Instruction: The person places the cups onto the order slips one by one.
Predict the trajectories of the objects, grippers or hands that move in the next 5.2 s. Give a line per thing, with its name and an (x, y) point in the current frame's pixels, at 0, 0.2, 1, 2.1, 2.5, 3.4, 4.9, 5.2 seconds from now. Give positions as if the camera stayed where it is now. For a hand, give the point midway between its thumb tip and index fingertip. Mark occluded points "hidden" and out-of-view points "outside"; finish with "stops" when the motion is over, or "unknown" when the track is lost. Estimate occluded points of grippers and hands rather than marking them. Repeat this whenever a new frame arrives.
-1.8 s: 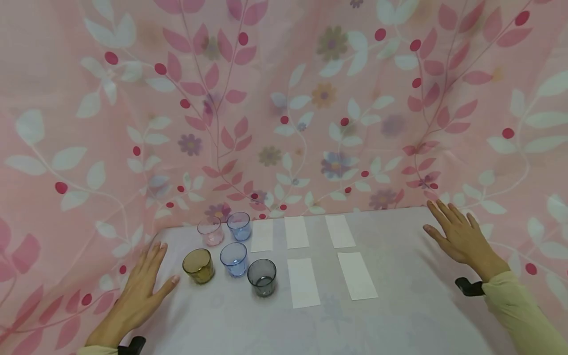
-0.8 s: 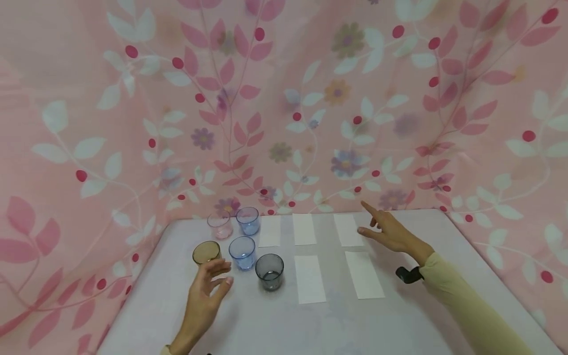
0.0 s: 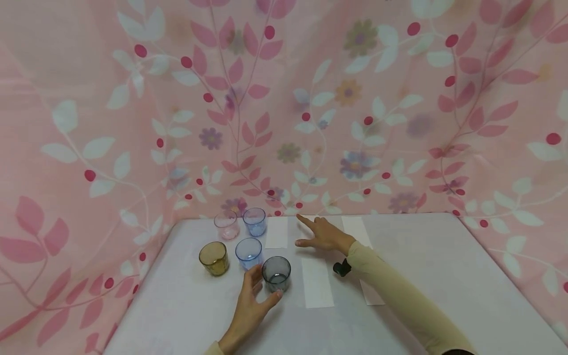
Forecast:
smoky gray glass cup: (276, 273) (276, 273) (276, 273) (277, 273) (276, 271) (252, 236) (272, 218) (274, 219)
left hand: (269, 279) (271, 277) (275, 274) (276, 274) (276, 272) (250, 232) (271, 217) (274, 217)

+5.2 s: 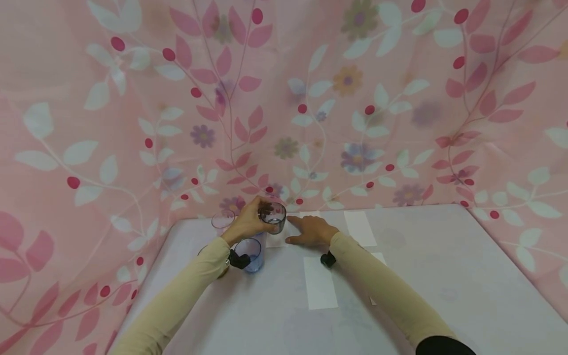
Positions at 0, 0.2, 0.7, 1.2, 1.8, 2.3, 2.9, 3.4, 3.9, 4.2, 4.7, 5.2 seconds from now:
left hand: (273, 217) (275, 216) (276, 218) (274, 220) (273, 220) (265, 209) (244, 229) (245, 247) (246, 253) stops
right hand: (284, 230) (284, 230) (285, 230) (285, 230) (284, 230) (284, 230) (284, 230) (286, 227) (305, 222) (314, 225) (318, 229) (318, 231)

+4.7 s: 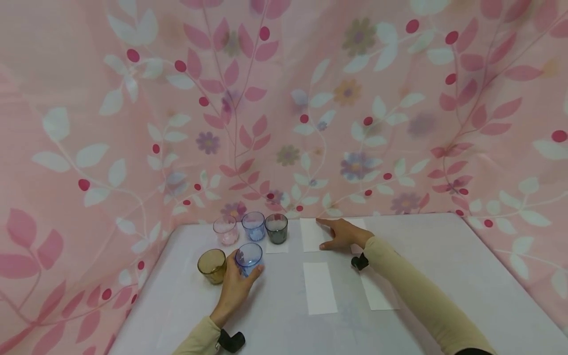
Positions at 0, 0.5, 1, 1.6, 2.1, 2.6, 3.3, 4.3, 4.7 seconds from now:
blue glass cup: (249, 259) (249, 259) (250, 260) (252, 261) (257, 259) (271, 241) (299, 216) (311, 217) (311, 219)
left hand: (247, 258) (248, 258) (249, 259) (250, 260) (257, 257) (270, 239) (299, 214) (311, 214) (311, 215)

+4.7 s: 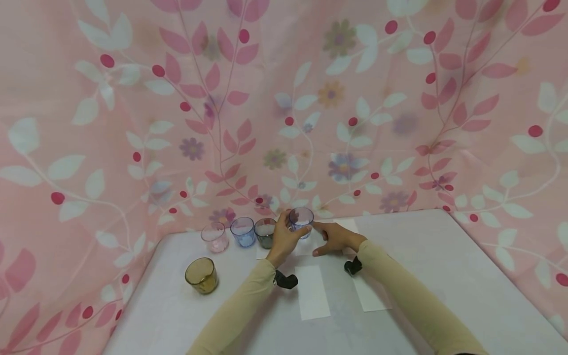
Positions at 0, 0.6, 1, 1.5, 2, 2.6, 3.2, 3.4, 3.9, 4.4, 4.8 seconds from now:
left hand: (301, 218) (302, 223) (302, 223) (300, 225) (300, 227) (300, 222) (284, 214) (266, 220) (210, 243) (204, 266) (203, 268)

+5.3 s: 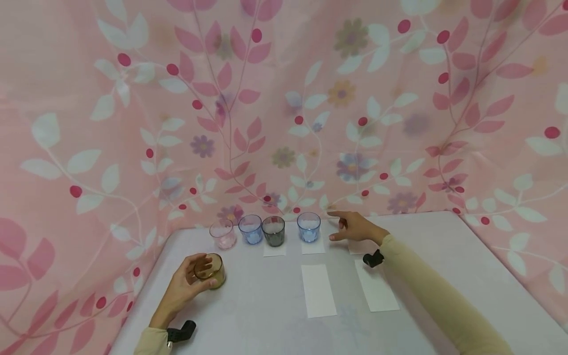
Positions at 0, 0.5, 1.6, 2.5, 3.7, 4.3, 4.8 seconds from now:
amber glass cup: (209, 271) (210, 270) (211, 271) (231, 255) (306, 228) (341, 233) (352, 231)
left hand: (207, 269) (207, 269) (208, 269) (227, 253) (305, 227) (342, 231) (352, 226)
right hand: (328, 227) (364, 232) (365, 239) stops

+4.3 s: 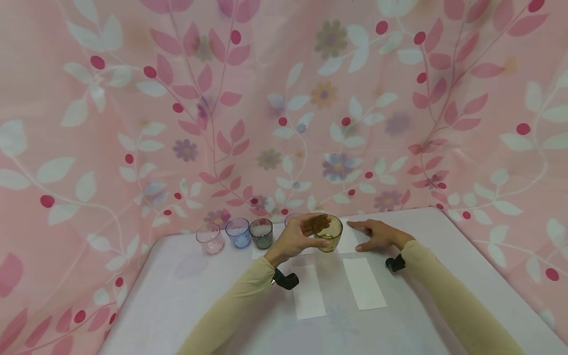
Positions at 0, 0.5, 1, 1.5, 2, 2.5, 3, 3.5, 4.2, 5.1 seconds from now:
amber glass cup: (328, 233) (338, 231) (343, 230) (344, 230) stops
left hand: (328, 231) (339, 225) (343, 226) (346, 225) (348, 223) (348, 222) (344, 219) (340, 211) (248, 218) (196, 238)

